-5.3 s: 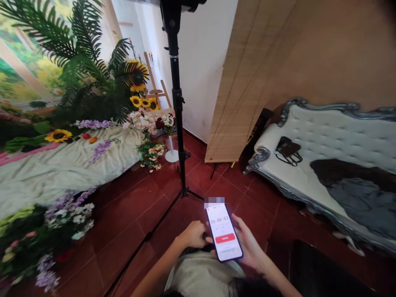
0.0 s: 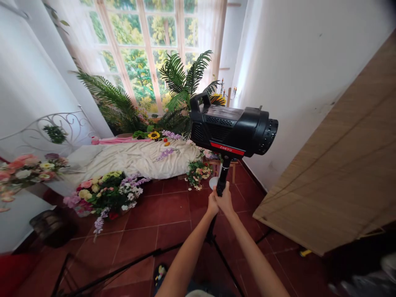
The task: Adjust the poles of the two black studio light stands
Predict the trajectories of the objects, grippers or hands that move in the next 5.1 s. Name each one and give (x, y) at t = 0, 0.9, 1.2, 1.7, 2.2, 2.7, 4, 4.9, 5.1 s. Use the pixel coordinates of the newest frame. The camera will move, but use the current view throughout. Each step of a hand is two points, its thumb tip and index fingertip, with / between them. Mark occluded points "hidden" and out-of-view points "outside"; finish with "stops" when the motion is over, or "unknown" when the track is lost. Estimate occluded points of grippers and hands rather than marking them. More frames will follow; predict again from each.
left hand: (224, 195)/(223, 192) (228, 191)/(226, 193) (228, 193)/(226, 196) (227, 194)/(225, 196) (227, 194)/(225, 197) (228, 194)/(225, 195) outside outside outside
right hand: (215, 187)/(220, 183) (226, 208)/(227, 203) (229, 203)/(228, 211) (230, 203)/(226, 211) (230, 202)/(226, 210) (228, 205)/(227, 208) (95, 269)/(99, 273) outside outside

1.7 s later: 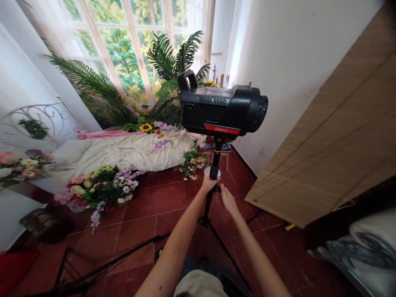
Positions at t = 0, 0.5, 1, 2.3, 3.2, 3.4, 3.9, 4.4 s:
left hand: (220, 179)/(217, 180) (220, 178)/(218, 181) (220, 178)/(217, 179) outside outside outside outside outside
right hand: (222, 186)/(218, 194) (222, 185)/(218, 193) (220, 188)/(220, 191) (92, 257)/(97, 259) outside outside outside outside

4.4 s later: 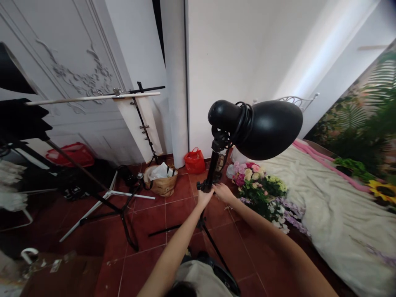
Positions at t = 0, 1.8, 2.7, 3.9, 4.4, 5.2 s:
black light stand with dome reflector lamp: (209, 178) (207, 167) (214, 147) (214, 156) stops
right hand: (215, 194)/(212, 190) (203, 186)/(204, 183) (206, 156)/(208, 155) (217, 191)/(217, 186) (216, 187)/(214, 189) (215, 188)/(215, 190)

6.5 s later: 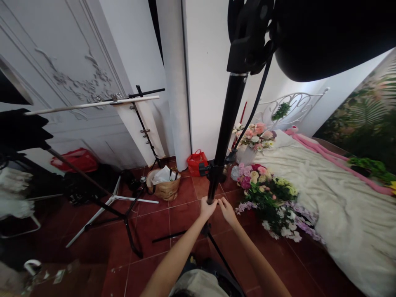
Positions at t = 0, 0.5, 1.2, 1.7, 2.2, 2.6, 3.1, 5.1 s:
black light stand with dome reflector lamp: (217, 169) (219, 169) (221, 169) (214, 162) (231, 234) hidden hidden hidden
left hand: (216, 199)/(214, 203) (216, 200)/(215, 203) (215, 202)/(213, 204) (220, 200)/(216, 201) (265, 286)/(255, 273) unknown
right hand: (219, 201)/(219, 204) (215, 197)/(216, 205) (217, 207)/(216, 214) (271, 288)/(262, 285) unknown

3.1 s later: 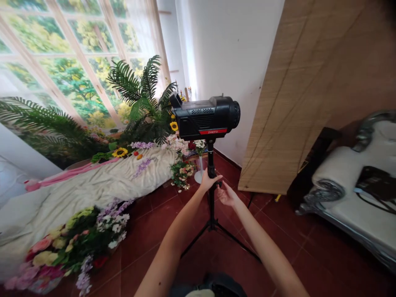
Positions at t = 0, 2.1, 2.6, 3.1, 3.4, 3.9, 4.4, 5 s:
black light stand with ZHEYU studio light: (211, 163) (211, 161) (212, 158) (213, 144) stops
left hand: (221, 176)/(215, 170) (213, 173)/(214, 174) (212, 171)/(214, 175) (215, 171)/(214, 173) stops
right hand: (221, 182)/(218, 186) (205, 174)/(206, 171) (204, 169)/(207, 169) (201, 152)/(207, 148) (200, 152)/(207, 149) (222, 173)/(221, 168) (218, 185)/(218, 181) (220, 182)/(219, 185)

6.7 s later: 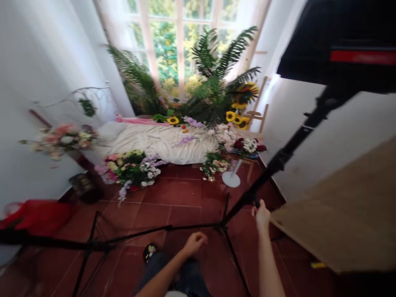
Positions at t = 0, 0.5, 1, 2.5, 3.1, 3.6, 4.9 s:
black light stand with dome reflector lamp: (43, 242) (43, 242) (43, 242) outside outside outside outside
left hand: (206, 238)/(207, 241) (112, 277)/(116, 275) outside outside outside outside outside

